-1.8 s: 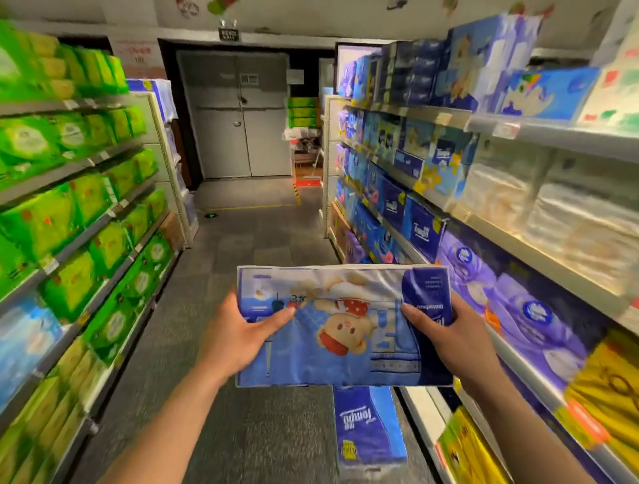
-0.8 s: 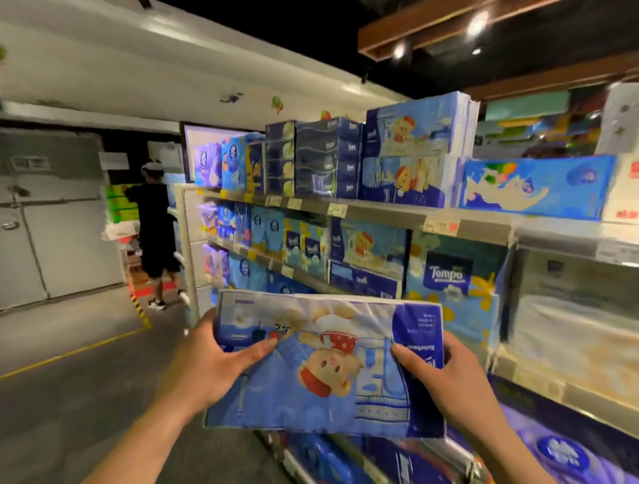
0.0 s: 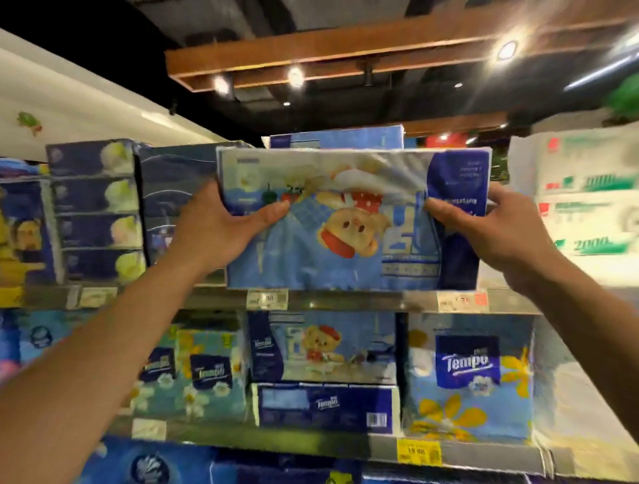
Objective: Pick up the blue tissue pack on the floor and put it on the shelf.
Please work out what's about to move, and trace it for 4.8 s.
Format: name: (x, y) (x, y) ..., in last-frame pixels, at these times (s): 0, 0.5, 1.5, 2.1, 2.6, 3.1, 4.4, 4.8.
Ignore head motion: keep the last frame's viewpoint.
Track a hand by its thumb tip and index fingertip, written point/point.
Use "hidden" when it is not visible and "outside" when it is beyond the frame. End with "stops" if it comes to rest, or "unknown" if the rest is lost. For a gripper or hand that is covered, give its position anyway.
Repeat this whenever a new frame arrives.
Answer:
blue Tempo tissue pack with bear print: (353, 220) (337, 232) (323, 241) (323, 241) hidden hidden hidden hidden
left hand: (286, 205)/(255, 189) (302, 229)/(267, 197) (355, 276)/(336, 216) outside unknown
right hand: (429, 203)/(437, 201) (385, 223)/(399, 219) (389, 275)/(412, 219) outside unknown

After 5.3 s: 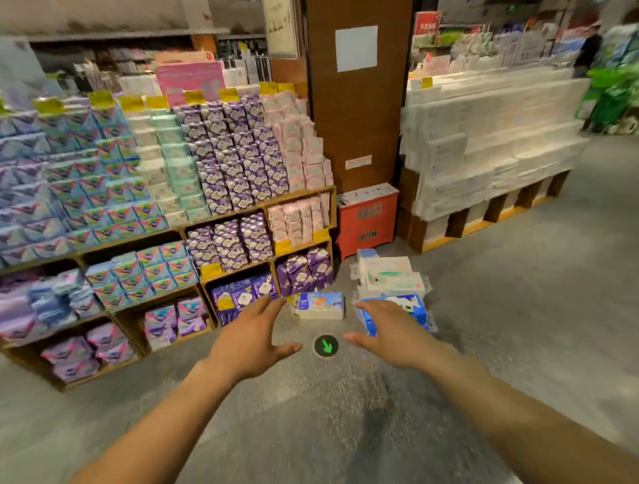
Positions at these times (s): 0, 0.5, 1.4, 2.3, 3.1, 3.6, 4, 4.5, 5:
blue Tempo tissue pack with bear print: (319, 304) (319, 304) (319, 304) (321, 304) (315, 271) (297, 208) (275, 195) (149, 261) outside
left hand: (303, 343)/(283, 292) (291, 228)/(286, 209) (316, 255)/(314, 246) (310, 299)/(300, 306) (302, 264)/(297, 272) (278, 200)/(275, 210) (252, 197)/(249, 205) (109, 281)/(103, 285) outside
right hand: (344, 334)/(355, 301) (309, 227)/(325, 226) (327, 252)/(336, 250) (330, 300)/(336, 304) (325, 264)/(333, 267) (311, 200)/(320, 201) (292, 182)/(294, 179) (165, 234)/(165, 232) outside

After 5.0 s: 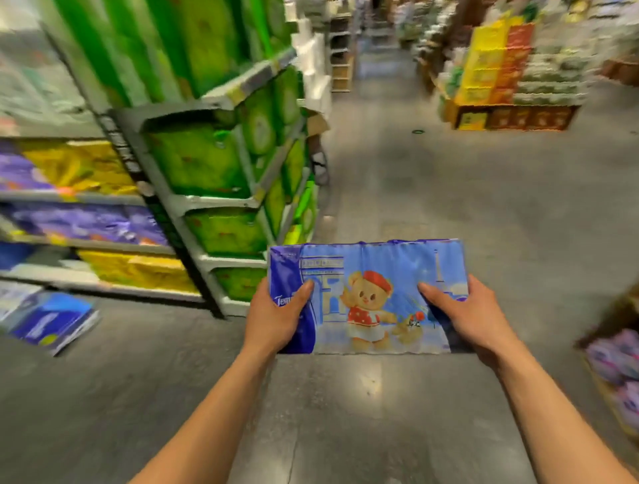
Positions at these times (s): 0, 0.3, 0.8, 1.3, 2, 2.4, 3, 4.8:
blue Tempo tissue pack with bear print: (368, 296) (253, 241) (85, 227) outside outside outside outside outside
left hand: (311, 282)/(300, 279) (198, 237)/(188, 240) (7, 225)/(2, 244) outside outside outside outside outside
right hand: (423, 288)/(431, 288) (284, 218)/(289, 216) (109, 192)/(117, 191) outside outside outside outside outside

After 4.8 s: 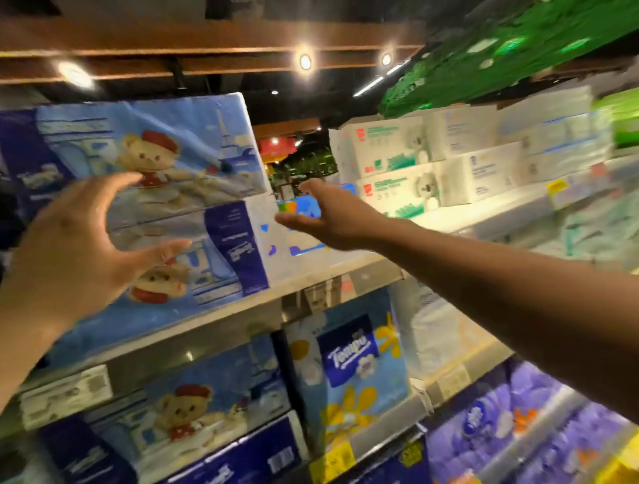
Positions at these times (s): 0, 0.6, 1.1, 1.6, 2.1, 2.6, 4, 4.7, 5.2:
left hand: (188, 249)/(154, 174) outside unknown
right hand: (278, 215)/(301, 191) outside unknown

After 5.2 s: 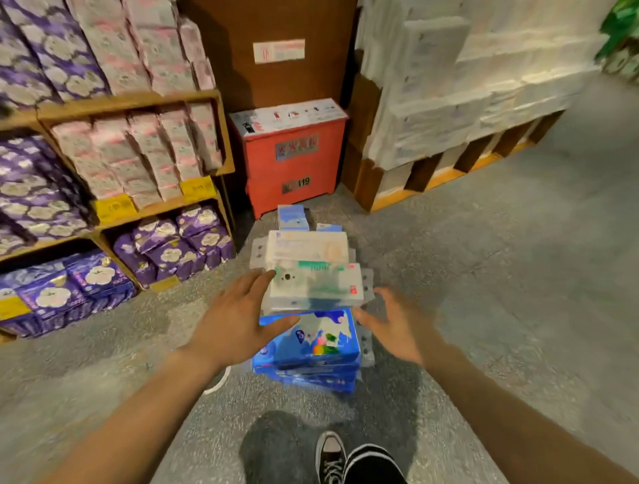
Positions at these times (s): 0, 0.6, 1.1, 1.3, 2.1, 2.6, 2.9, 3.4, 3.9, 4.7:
blue tissue pack with cat and tulips: (310, 339) (304, 337) (282, 289) (237, 229) hidden hidden hidden hidden hidden hidden
left hand: (297, 317)/(274, 277) (284, 331)/(251, 318) (238, 286)/(221, 291) (165, 223)/(149, 235) unknown
right hand: (348, 309)/(368, 291) (327, 324)/(340, 330) (320, 273)/(330, 271) (292, 198)/(310, 209) unknown

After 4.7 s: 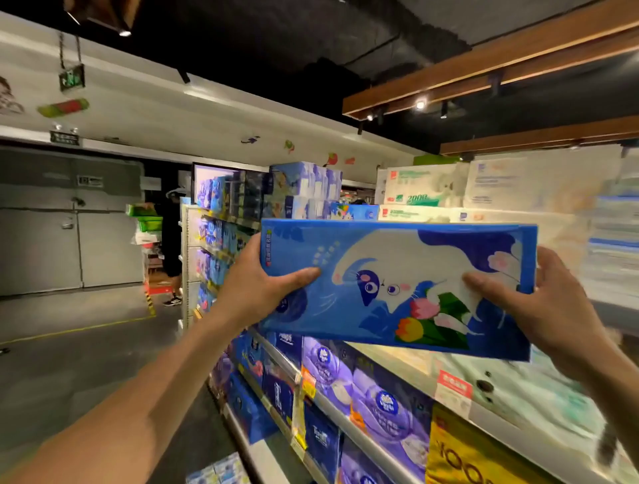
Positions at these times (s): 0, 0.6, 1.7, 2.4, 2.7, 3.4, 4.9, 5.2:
blue tissue pack with cat and tulips: (396, 286) (323, 214) (336, 220) (340, 220) (336, 219) (306, 213) hidden hidden
left hand: (317, 274)/(290, 244) (288, 210)/(280, 199) (326, 219)/(327, 195) (332, 219)/(330, 199) (338, 219)/(340, 201) (326, 236)/(336, 214) unknown
right hand: (472, 279)/(492, 254) (345, 210)/(370, 198) (347, 218)/(369, 206) (352, 218)/(373, 197) (352, 212)/(370, 200) (332, 238)/(358, 224) unknown

